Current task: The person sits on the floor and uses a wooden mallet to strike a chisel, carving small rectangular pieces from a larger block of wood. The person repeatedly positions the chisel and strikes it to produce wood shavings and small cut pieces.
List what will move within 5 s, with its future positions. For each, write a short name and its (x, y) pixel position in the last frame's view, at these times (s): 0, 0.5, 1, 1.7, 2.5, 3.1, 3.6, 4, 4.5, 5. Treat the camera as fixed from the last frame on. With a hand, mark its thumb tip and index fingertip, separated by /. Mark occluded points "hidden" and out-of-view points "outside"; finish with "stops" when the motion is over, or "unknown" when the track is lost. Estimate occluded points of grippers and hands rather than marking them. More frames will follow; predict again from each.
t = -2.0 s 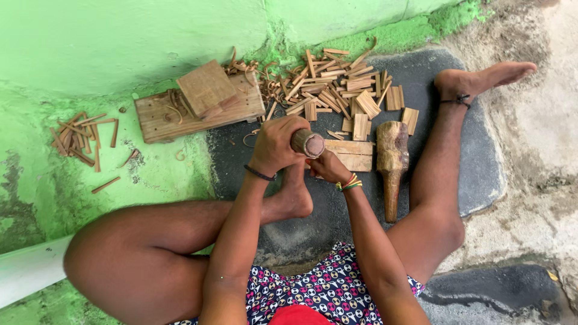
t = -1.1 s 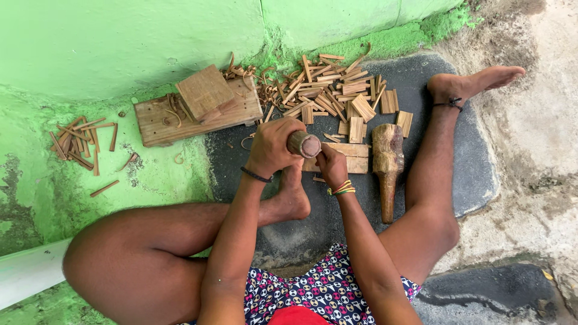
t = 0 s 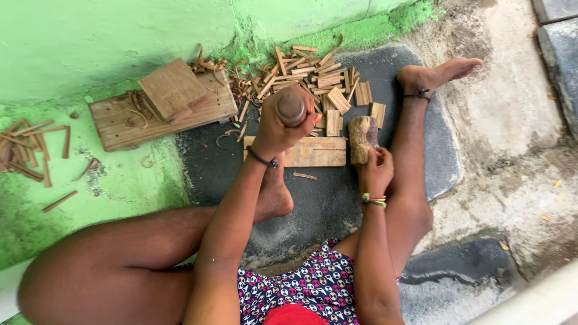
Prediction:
wooden-handled chisel: (291, 110) (310, 121) (339, 116) (338, 110) (336, 102) (314, 135) (312, 107) (335, 107) (321, 107) (321, 115)
wooden mallet: (364, 149) (369, 145) (366, 150) (446, 164) (367, 176) (375, 175) (420, 171) (494, 172) (479, 147) (558, 167)
left hand: (317, 116)/(307, 110) (325, 127)/(318, 111) (348, 132)/(345, 115) (348, 131)/(340, 112) (343, 126)/(348, 108) (326, 160)/(324, 137) (326, 127)/(326, 97) (343, 133)/(345, 110) (334, 130)/(336, 108) (333, 139)/(334, 114)
right hand: (370, 150)/(376, 147) (357, 156)/(385, 148) (353, 164)/(385, 149) (407, 174)/(456, 163) (351, 185)/(369, 171) (357, 184)/(378, 172) (380, 179)/(393, 170) (415, 176)/(495, 163) (411, 172)/(493, 145) (464, 168)/outside

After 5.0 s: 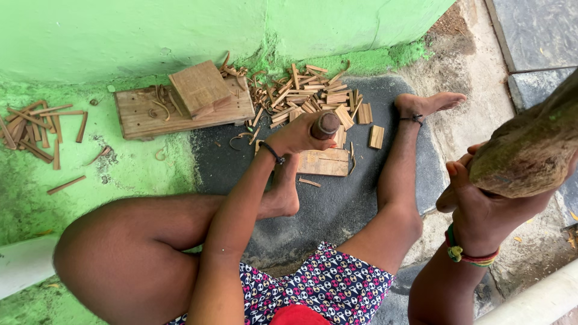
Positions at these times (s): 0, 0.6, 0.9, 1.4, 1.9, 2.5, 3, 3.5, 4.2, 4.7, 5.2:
wooden-handled chisel: (323, 126) (322, 128) (313, 125) (294, 120) (249, 109) (264, 120) (283, 130) (309, 128) (303, 124) (334, 142) (303, 96)
wooden mallet: (524, 153) (406, 117) (341, 156) (356, 174) (377, 169) (377, 169) (377, 169) (367, 158) (374, 171) (364, 166) (410, 159)
left hand: (333, 148)/(335, 126) (326, 147)/(328, 130) (312, 153)/(314, 129) (313, 132)/(306, 127) (280, 107)/(266, 101) (290, 115)/(280, 109) (304, 124)/(295, 116) (328, 129)/(318, 118) (323, 123)/(312, 116) (345, 155)/(339, 135) (323, 102)/(311, 90)
right hand: (450, 168)/(555, 149) (387, 158)/(450, 100) (368, 184)/(368, 128) (358, 201)/(376, 174) (301, 157)/(305, 141) (283, 154)/(279, 147) (284, 152)/(284, 145) (365, 155)/(369, 147) (385, 169)/(388, 168) (353, 193)/(376, 162) (396, 185)/(395, 168)

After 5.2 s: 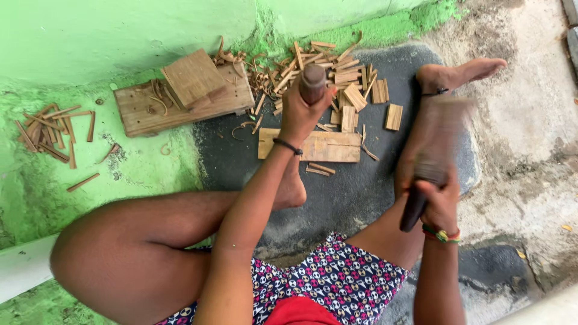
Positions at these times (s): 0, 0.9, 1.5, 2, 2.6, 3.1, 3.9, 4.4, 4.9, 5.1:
wooden-handled chisel: (312, 85) (342, 106) (329, 105) (322, 130) (253, 114) (232, 115) (278, 125) (274, 126) (277, 128) (265, 122)
wooden mallet: (435, 155) (534, 161) (507, 132) (432, 109) (381, 170) (399, 174) stops
thin wood strip: (317, 172) (317, 172) (317, 172) (317, 172) (317, 172) (317, 172) (323, 186) stops
thin wood strip: (322, 168) (322, 168) (322, 168) (322, 168) (322, 168) (322, 168) (327, 184) hidden hidden hidden
left hand: (335, 90)/(321, 77) (359, 124)/(351, 99) (346, 117)/(336, 100) (337, 137)/(327, 122) (283, 108)/(268, 104) (268, 105)/(249, 99) (301, 124)/(282, 111) (295, 121)/(277, 113) (299, 122)/(280, 114) (289, 115)/(271, 108)
right hand: (420, 182)/(422, 161) (483, 159)/(577, 143) (436, 156)/(520, 118) (413, 158)/(480, 103) (386, 178)/(398, 163) (322, 152)/(322, 149) (332, 193)/(337, 190) (350, 106)/(373, 83) (302, 142)/(300, 133) (303, 147)/(302, 145)

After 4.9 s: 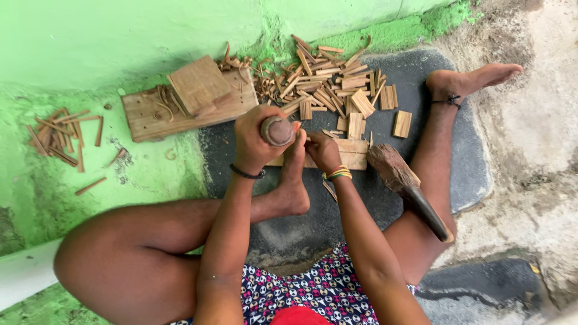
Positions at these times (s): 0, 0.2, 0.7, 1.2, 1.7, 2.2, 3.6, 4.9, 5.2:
wooden-handled chisel: (277, 132) (265, 126) (261, 119) (253, 117) (269, 122) (305, 134) (317, 139) (321, 107) (347, 116)
wooden mallet: (405, 183) (405, 183) (405, 183) (405, 183) (405, 183) (405, 183) (405, 183) (405, 172) (401, 167)
left hand: (299, 126)/(280, 117) (289, 118)/(271, 112) (285, 112)/(267, 104) (278, 108)/(261, 103) (291, 116)/(271, 107) (313, 134)/(301, 117) (325, 142)/(317, 125) (341, 122)/(326, 101) (364, 136)/(354, 114)
right hand: (306, 143)/(305, 133) (307, 148)/(307, 146) (429, 111)/(418, 111) (300, 107)/(309, 100) (308, 117)/(309, 111) (317, 143)/(318, 136) (319, 150)/(321, 139) (380, 189)/(407, 155) (400, 188)/(422, 168)

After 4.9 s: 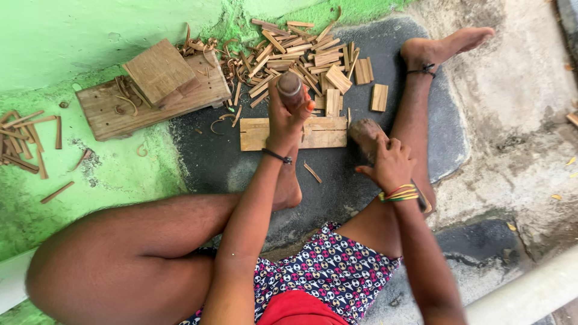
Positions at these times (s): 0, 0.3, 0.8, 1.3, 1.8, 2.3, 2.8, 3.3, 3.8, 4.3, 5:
wooden-handled chisel: (290, 90) (318, 98) (316, 82) (314, 83) (335, 106) (339, 108) (339, 115) (334, 117) (309, 102) (320, 115) (325, 111)
wooden mallet: (379, 152) (376, 147) (439, 160) (403, 182) (473, 149) (535, 189) (447, 121) (374, 145) (476, 162) (486, 165) (551, 211)
left hand: (312, 104)/(295, 83) (336, 118)/(326, 95) (333, 95)/(322, 89) (331, 98)/(323, 89) (347, 121)/(343, 101) (347, 126)/(346, 106) (346, 134)/(346, 112) (343, 133)/(342, 113) (333, 125)/(322, 94) (338, 123)/(327, 102) (338, 125)/(333, 111)
right hand: (357, 170)/(382, 134) (376, 167)/(397, 146) (445, 194)/(427, 172) (399, 195)/(388, 181) (420, 177)/(418, 178) (485, 165)/(523, 148) (410, 163)/(421, 157) (396, 178)/(422, 164) (426, 186)/(434, 188) (432, 186)/(444, 183) (478, 173)/(503, 170)

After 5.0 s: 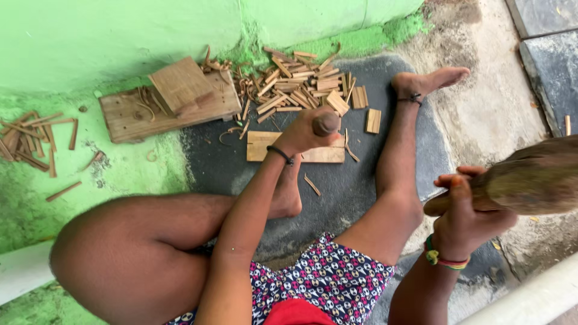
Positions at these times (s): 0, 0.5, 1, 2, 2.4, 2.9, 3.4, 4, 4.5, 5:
wooden-handled chisel: (325, 125) (323, 123) (320, 122) (327, 121) (327, 118) (320, 117) (318, 118) (310, 114) (323, 129) (314, 119)
wooden mallet: (524, 182) (361, 149) (428, 137) (431, 145) (425, 146) (431, 151) (432, 147) (476, 123) (418, 126) (411, 124)
left hand: (337, 138)/(333, 125) (336, 138)/(334, 121) (335, 133)/(327, 119) (340, 130)/(333, 115) (341, 127)/(332, 112) (334, 125)/(327, 114) (331, 131)/(324, 114) (326, 124)/(316, 112) (334, 139)/(329, 126) (325, 130)/(317, 117)
right hand: (463, 174)/(483, 171) (382, 185)/(403, 163) (400, 177)/(422, 165) (397, 184)/(414, 177) (395, 184)/(411, 177) (400, 187)/(415, 181) (398, 184)/(413, 180) (413, 171)/(444, 160) (401, 171)/(429, 159) (385, 169)/(419, 154)

